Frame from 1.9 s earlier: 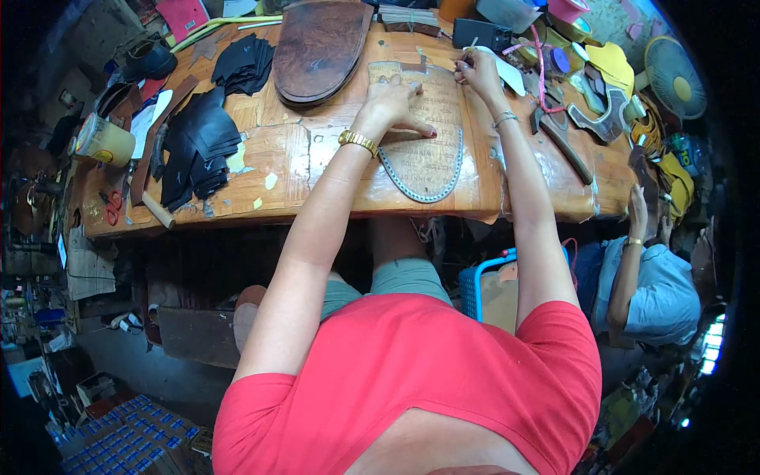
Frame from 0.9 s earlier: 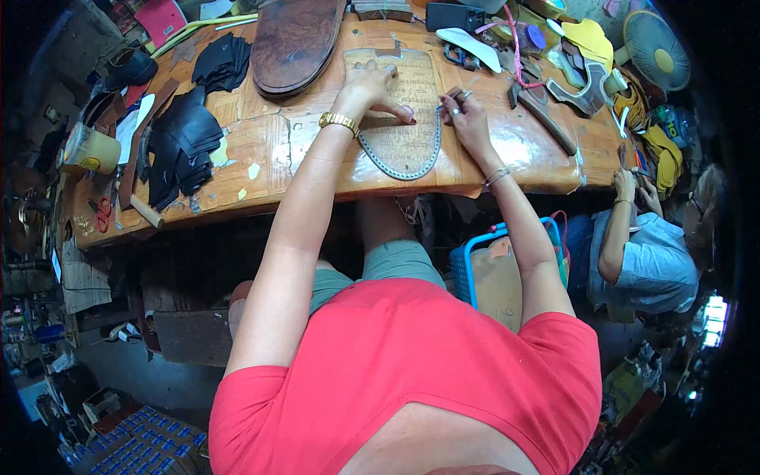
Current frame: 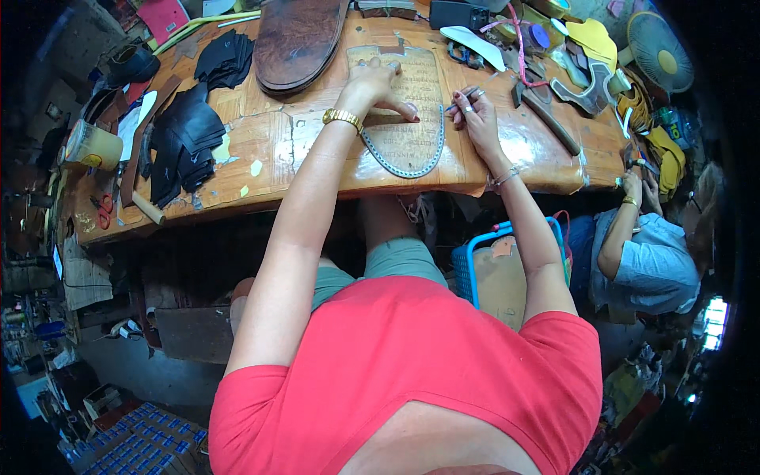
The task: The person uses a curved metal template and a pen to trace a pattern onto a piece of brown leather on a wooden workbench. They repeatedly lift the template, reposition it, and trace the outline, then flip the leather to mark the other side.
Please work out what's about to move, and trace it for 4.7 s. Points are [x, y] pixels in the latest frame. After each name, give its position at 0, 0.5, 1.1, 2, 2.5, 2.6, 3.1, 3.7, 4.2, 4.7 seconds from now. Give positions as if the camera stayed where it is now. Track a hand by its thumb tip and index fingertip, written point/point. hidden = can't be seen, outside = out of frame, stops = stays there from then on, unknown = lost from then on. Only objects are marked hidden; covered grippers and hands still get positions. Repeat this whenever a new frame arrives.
thin marking pen: [463, 97] [455, 106] [456, 109] [461, 119] [459, 124] [459, 128] [456, 134] [450, 141] [451, 137] [444, 141]
right hand: [456, 94]/[455, 102] [447, 102]/[444, 107] [446, 111]/[446, 114] [451, 119]/[449, 126] [446, 131]/[446, 135] [446, 132]/[446, 136] [443, 138]/[445, 146] [436, 147]/[440, 153] [439, 141]/[442, 150] [430, 151]/[434, 154]

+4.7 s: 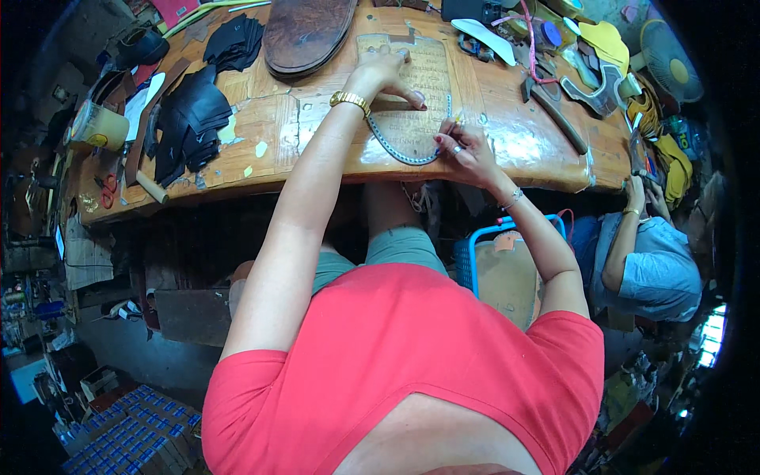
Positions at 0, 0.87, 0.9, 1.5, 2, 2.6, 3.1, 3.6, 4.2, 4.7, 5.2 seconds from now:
thin marking pen: [451, 131] [445, 135] [444, 138] [440, 134] [431, 134] [425, 129] [414, 139] [410, 122] [401, 118] [391, 127] [397, 114]
left hand: [420, 109]/[406, 58] [420, 111]/[408, 60] [420, 111]/[408, 60] [420, 110]/[407, 58] [421, 110]/[406, 58] [420, 108]/[405, 57] [419, 107]/[405, 58] [410, 103]/[406, 59] [401, 96]/[404, 57] stops
right hand: [436, 140]/[441, 143] [433, 142]/[439, 147] [431, 146]/[437, 148] [428, 144]/[430, 148] [421, 142]/[421, 147] [414, 140]/[415, 145] [402, 146]/[407, 148] [402, 132]/[403, 137] [392, 131]/[394, 132] [383, 133]/[388, 130] [387, 123]/[392, 129]

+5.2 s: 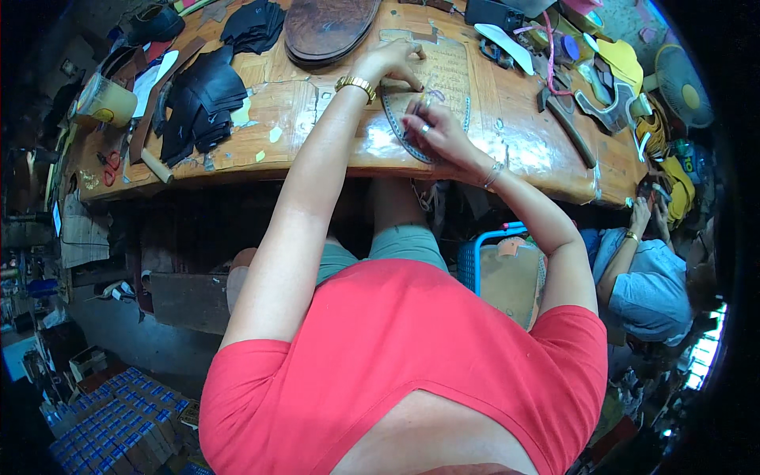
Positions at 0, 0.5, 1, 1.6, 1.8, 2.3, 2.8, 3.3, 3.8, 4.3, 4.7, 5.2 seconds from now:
thin marking pen: [416, 112] [412, 101] [410, 98] [413, 86] [413, 85] [412, 83] [407, 86] [399, 94] [401, 90] [398, 88] [395, 85] [406, 72]
left hand: [417, 89]/[419, 56] [417, 88]/[419, 56] [415, 85]/[419, 57] [412, 74]/[417, 53] [411, 71]/[416, 55] [410, 73]/[414, 56] [408, 74]/[410, 54] [403, 70]/[400, 61] [394, 127]/[387, 76] [396, 128]/[386, 77] [396, 129]/[384, 67] [401, 131]/[386, 64]
right hand: [405, 119]/[409, 125] [401, 119]/[405, 122] [397, 109]/[401, 113] [400, 94]/[402, 102] [402, 91]/[403, 101] [398, 93]/[400, 100] [396, 91]/[398, 101] [390, 102]/[396, 101] [392, 100]/[389, 98] [386, 98]/[386, 88] [387, 96]/[389, 93] [393, 80]/[394, 84]

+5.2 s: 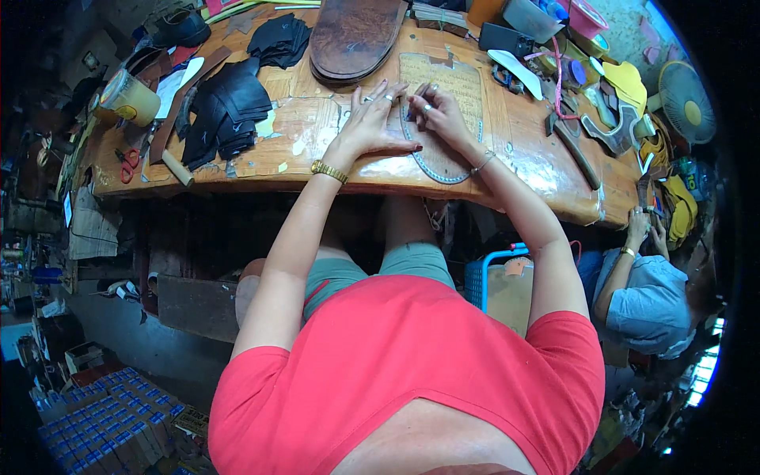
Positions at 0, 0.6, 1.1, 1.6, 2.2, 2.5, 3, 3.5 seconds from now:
tan curved pattern template: [454, 102] [454, 102] [454, 102] [454, 102] [454, 102] [446, 131] [498, 125] [567, 137]
thin marking pen: [422, 95] [410, 100] [422, 87] [410, 93] [502, 106] [494, 109] [535, 121] [561, 155]
left hand: [415, 151]/[403, 86] [413, 151]/[400, 85] [416, 151]/[404, 86] [414, 150]/[398, 83] [416, 149]/[402, 82] [414, 146]/[404, 81] [419, 96]/[415, 64] [418, 88]/[388, 77]
right hand: [410, 102]/[410, 106] [401, 103]/[401, 101] [410, 89]/[407, 94] [399, 92]/[399, 92] [497, 103]/[493, 99] [480, 105]/[481, 100] [513, 112]/[527, 102] [554, 151]/[562, 143]

